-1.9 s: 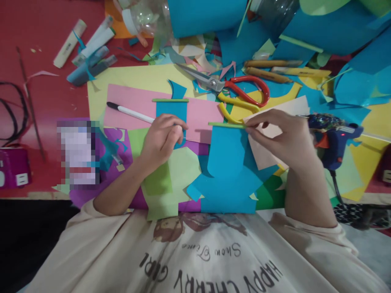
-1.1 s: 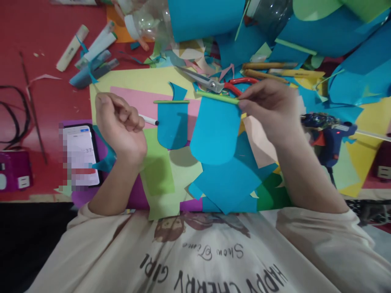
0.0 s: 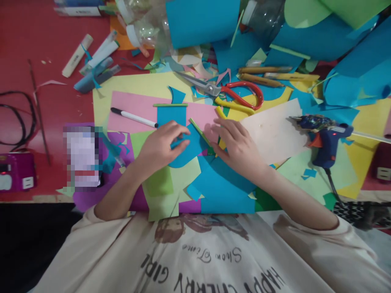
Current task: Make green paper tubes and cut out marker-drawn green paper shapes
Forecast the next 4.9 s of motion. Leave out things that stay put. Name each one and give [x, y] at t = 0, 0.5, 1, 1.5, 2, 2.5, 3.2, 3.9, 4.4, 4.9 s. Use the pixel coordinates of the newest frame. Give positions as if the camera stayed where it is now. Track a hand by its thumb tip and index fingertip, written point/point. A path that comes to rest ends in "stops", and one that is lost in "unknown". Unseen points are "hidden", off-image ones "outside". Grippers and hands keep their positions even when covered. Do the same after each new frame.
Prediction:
blue paper flag with green tube: [189, 145] [189, 137] [187, 138] [173, 122] [184, 125] [184, 126] [175, 120] [172, 117] [189, 141] [188, 141]
long pink paper strip: [153, 112] [153, 112] [153, 112] [153, 112] [153, 112] [153, 112] [186, 128] [243, 137] [283, 116] [246, 90]
large blue paper offcut: [225, 186] [226, 179] [228, 175] [223, 180] stops
left hand: [188, 142]/[190, 138] [182, 136]/[183, 114] [183, 141]/[178, 131] [166, 125]/[156, 113] [177, 132]/[177, 134] [188, 140]/[189, 117] [176, 129]/[180, 117] [175, 131]/[177, 112] [186, 161]/[182, 148] [190, 159]/[189, 138]
right hand: [213, 142]/[205, 133] [233, 179]/[226, 165] [233, 175]/[248, 147] [235, 174]/[235, 157] [221, 162]/[215, 149] [208, 138]/[204, 132] [206, 157]/[210, 159] [289, 165]/[299, 164] [326, 154]/[371, 148] unknown

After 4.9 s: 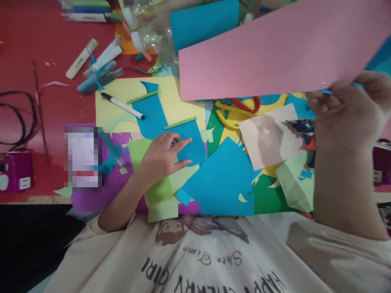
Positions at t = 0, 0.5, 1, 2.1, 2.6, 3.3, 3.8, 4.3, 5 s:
blue paper flag with green tube: [188, 142] [184, 134] [187, 136] [180, 132] stops
long pink paper strip: [245, 94] [215, 72] stops
notched light green paper sheet: [173, 182] [173, 182] [173, 177] hidden [257, 138] [229, 158] [209, 157] stops
left hand: [190, 160]/[190, 140] [178, 144]/[189, 133] [175, 139]/[184, 128] [192, 159]/[195, 154] [191, 165]/[191, 164] [189, 147]/[183, 124] [185, 141]/[185, 119] [182, 142]/[182, 135] [207, 170]/[218, 156]

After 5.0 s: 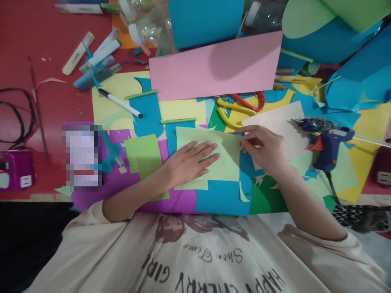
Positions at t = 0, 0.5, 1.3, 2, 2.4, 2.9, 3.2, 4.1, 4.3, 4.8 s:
left hand: [207, 170]/[219, 156] [205, 170]/[214, 154] [207, 177]/[216, 153] [208, 178]/[215, 154] [207, 177]/[215, 154] [207, 177]/[215, 154] [207, 176]/[215, 154] [207, 175]/[213, 151] stops
right hand: [240, 140]/[241, 145] [238, 151]/[238, 159] [215, 170]/[212, 148] [217, 175]/[224, 149] [219, 177]/[226, 153] [219, 178]/[226, 155] [218, 168]/[218, 152] [222, 174]/[226, 151] [223, 176]/[229, 152] [222, 177]/[229, 156]

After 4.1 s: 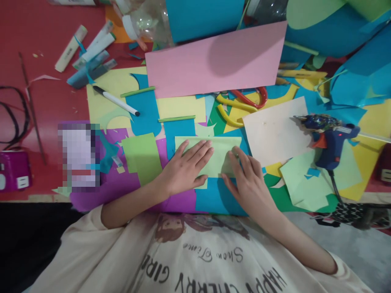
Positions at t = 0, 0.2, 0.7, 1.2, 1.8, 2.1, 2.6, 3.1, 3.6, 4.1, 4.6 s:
left hand: [207, 174]/[213, 150] [207, 173]/[213, 149] [207, 173]/[213, 148] [207, 173]/[213, 148] [207, 172]/[212, 148] [207, 173]/[211, 149] [207, 170]/[206, 142] [197, 167]/[197, 141] [187, 164]/[187, 139] [168, 148]/[167, 152] [161, 130]/[162, 129]
right hand: [222, 173]/[226, 150] [223, 175]/[229, 150] [222, 176]/[229, 155] [222, 175]/[228, 154] [216, 155]/[210, 140] [216, 155]/[208, 138] [222, 153]/[212, 138] [237, 155]/[230, 137] [235, 155]/[235, 137] [238, 149]/[235, 136] [250, 133]/[244, 132]

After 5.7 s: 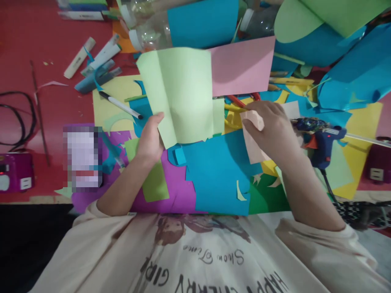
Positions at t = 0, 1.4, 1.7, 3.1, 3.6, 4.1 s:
long pink paper strip: [229, 69] hidden [199, 48] stops
notched light green paper sheet: [181, 96] [155, 88] [144, 86] [189, 94] [190, 100] [187, 98]
scissors with red and yellow handles: [237, 103] hidden [344, 94] hidden hidden [240, 171]
left hand: [158, 112]/[174, 111] [158, 111]/[166, 102] [132, 105]/[157, 95] [181, 123]/[183, 110] [181, 125]/[185, 114] [181, 125]/[185, 112]

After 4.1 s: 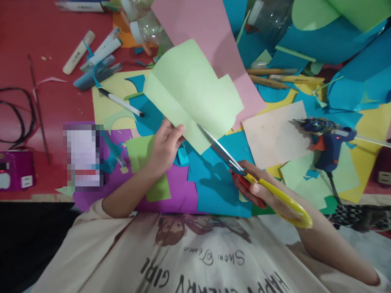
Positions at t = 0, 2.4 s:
notched light green paper sheet: [192, 96] [203, 108]
left hand: [185, 124]/[189, 111] [198, 136]/[195, 113]

